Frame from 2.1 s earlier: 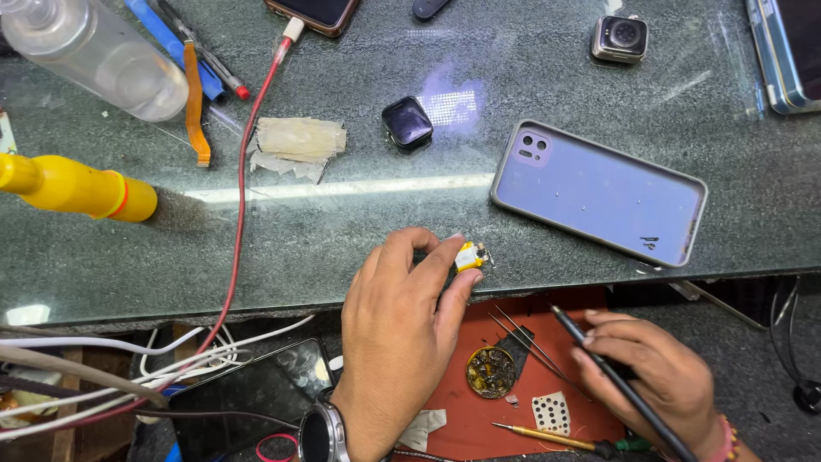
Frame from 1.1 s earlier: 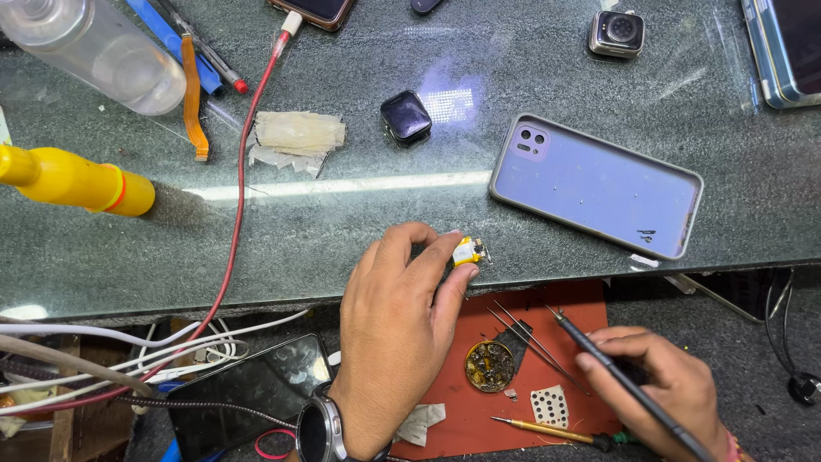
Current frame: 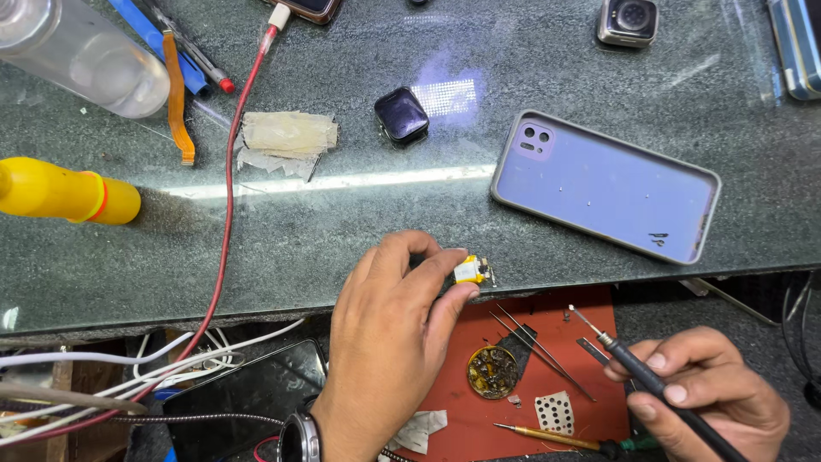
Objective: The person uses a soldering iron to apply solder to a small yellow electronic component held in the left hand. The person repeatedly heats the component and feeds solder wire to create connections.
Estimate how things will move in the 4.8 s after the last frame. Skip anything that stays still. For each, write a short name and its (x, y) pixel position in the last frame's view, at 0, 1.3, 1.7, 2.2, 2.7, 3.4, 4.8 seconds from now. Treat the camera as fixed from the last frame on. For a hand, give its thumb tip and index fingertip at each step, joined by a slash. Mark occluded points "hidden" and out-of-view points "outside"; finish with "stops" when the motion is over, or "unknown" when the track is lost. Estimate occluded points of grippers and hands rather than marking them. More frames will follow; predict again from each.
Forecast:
black soldering iron: (654, 385) (583, 326) (586, 334) (581, 330) stops
left hand: (466, 293)/(457, 255) (474, 292)/(458, 252) (470, 294)/(457, 253) (470, 289)/(456, 252) (466, 291)/(455, 252) (465, 290)/(455, 252) (448, 314)/(456, 286)
right hand: (637, 397)/(664, 392) (573, 326)/(590, 317) (571, 342)/(588, 328) (562, 333)/(583, 325) (560, 335)/(581, 322) (560, 334)/(581, 324) (575, 358)/(582, 344)

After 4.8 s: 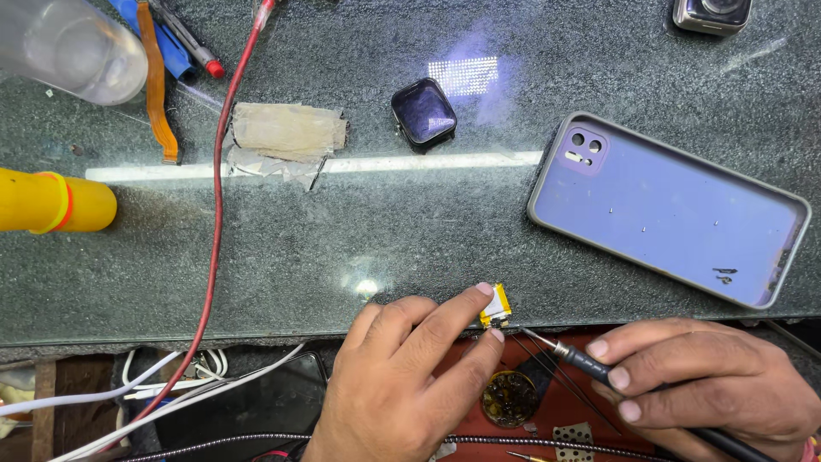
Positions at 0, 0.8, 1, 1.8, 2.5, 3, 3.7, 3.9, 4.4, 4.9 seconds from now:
black soldering iron: (629, 385) (656, 390) (652, 392) (637, 392) (650, 394) (645, 394) (634, 391) (633, 392) (634, 399) (645, 394)
small yellow and silver battery: (494, 304) (499, 309) (499, 308) (505, 305) (495, 305) (499, 300) (503, 304) (502, 304) (500, 310) (502, 322)
left hand: (478, 371)/(490, 338) (488, 369)/(489, 337) (485, 370)/(490, 338) (491, 362)/(493, 332) (481, 360)/(482, 334) (484, 357)/(488, 334) (483, 365)/(495, 332) (482, 361)/(493, 332) (483, 367)/(488, 342) (476, 377)/(483, 361)
right hand: (623, 420)/(634, 407) (629, 396)/(653, 397) (618, 392)/(645, 396) (620, 419)/(627, 411) (625, 401)/(641, 405) (608, 398)/(629, 400) (615, 421)/(626, 408) (613, 421)/(626, 409) (613, 413)/(630, 409) (620, 398)/(650, 403)

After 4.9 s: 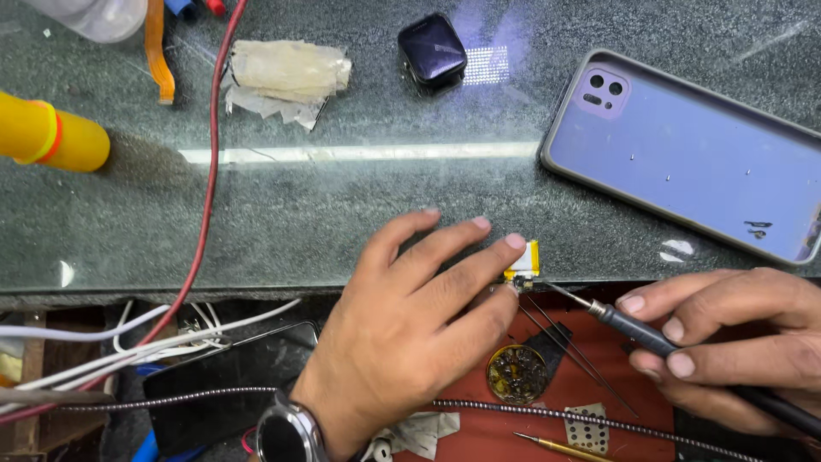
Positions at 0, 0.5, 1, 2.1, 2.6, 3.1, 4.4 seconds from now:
black soldering iron: (673, 352) (658, 360) (646, 357) stops
right hand: (645, 361)/(681, 357) (644, 388)/(667, 381) (641, 394)/(651, 379) (640, 390)/(639, 378) (640, 389)/(640, 377) (639, 389)/(641, 379) (630, 373)/(638, 373)

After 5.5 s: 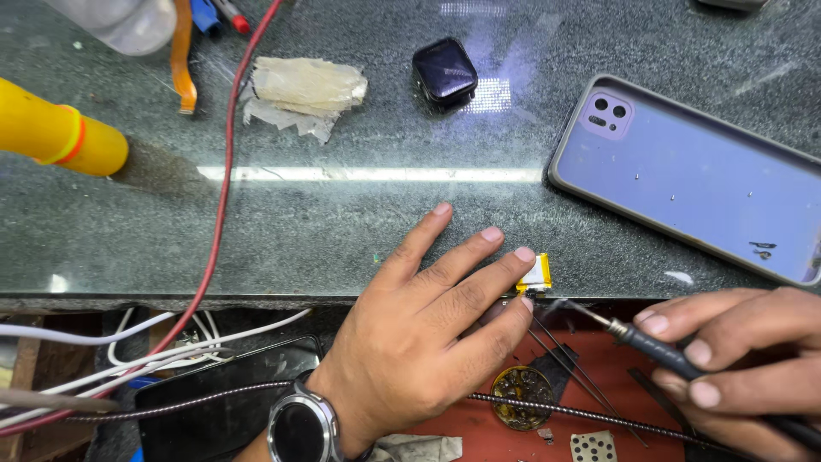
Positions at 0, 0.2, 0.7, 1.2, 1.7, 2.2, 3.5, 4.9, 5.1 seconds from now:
black soldering iron: (695, 373) (725, 366) (719, 323) (738, 330) (736, 372) (731, 365) (658, 366) (681, 378) (727, 385)
small yellow and silver battery: (534, 272) (534, 277) (525, 291) (536, 295) (538, 288) (539, 295) (547, 301) stops
white spool of solder wire: hidden hidden hidden hidden hidden hidden hidden (138, 192) (145, 213)
left hand: (510, 334)/(517, 310) (509, 332)/(515, 316) (514, 346)/(519, 321) (523, 351)/(530, 298) (518, 348)/(532, 297) (523, 341)/(529, 304) (511, 336)/(526, 314) (127, 239)/(90, 161) (160, 204)/(135, 161)
right hand: (656, 381)/(703, 383) (686, 374)/(737, 372) (696, 338)/(740, 337) (707, 344)/(750, 334) (684, 364)/(729, 363) (684, 358)/(726, 357) (593, 341)/(603, 336) (597, 346)/(628, 339) (670, 416)/(656, 353)

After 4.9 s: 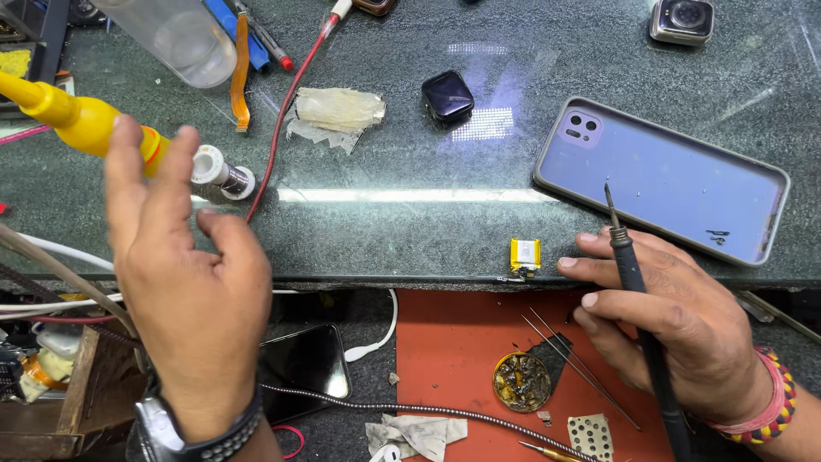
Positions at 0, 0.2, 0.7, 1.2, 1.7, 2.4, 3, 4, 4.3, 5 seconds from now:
black soldering iron: (643, 327) (671, 320) (715, 298) (703, 296) (681, 379) (701, 331) (691, 363) (689, 362) (688, 363) (717, 317)
white spool of solder wire: (222, 173) (225, 189) (459, 275) (479, 302) (524, 391) (460, 349) (463, 357) (464, 363) (463, 364) (320, 251)
left hand: (210, 208)/(195, 148) (234, 185)/(222, 151) (491, 300)/(468, 250) (494, 328)/(499, 295) (559, 416)/(561, 381) (516, 331)/(508, 315) (515, 330)/(507, 316) (517, 335)/(508, 321) (516, 334)/(508, 320) (378, 222)/(357, 210)
right hand: (577, 311)/(596, 294) (628, 348)/(618, 303) (701, 313)/(714, 290) (696, 319)/(689, 292) (600, 391)/(649, 387) (694, 342)/(675, 326) (663, 367)/(674, 346) (660, 366)/(672, 342) (660, 366)/(672, 343) (690, 321)/(710, 300)

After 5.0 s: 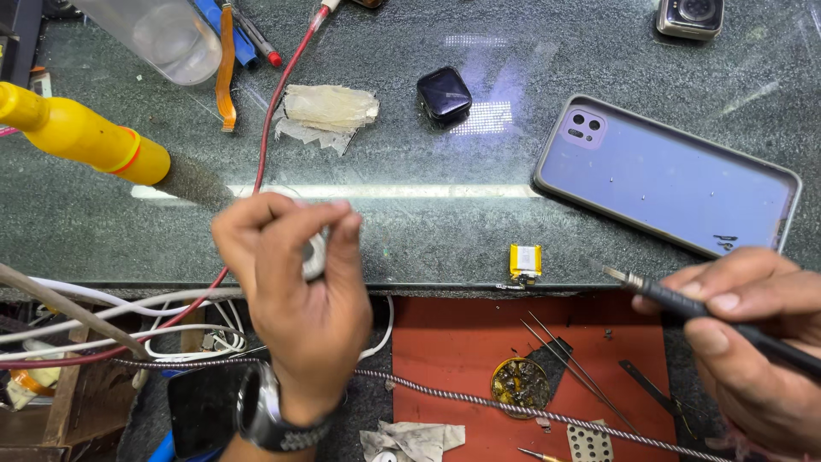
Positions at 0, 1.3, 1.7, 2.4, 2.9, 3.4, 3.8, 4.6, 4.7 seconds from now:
black soldering iron: (725, 325) (700, 325) (680, 346) (658, 366) (667, 361) (657, 361) (649, 364) stops
left hand: (371, 224)/(349, 212) (506, 310)/(522, 266) (494, 310)/(517, 277) (502, 310)/(519, 282) (525, 312)/(520, 275) (514, 304)/(519, 272) stops
right hand: (696, 328)/(718, 307) (660, 317)/(686, 295) (642, 348)/(672, 327) (640, 393)/(656, 371) (644, 372)/(665, 361) (638, 383)/(657, 364) (632, 387)/(645, 364) (629, 377)/(643, 356) (631, 377)/(647, 358)

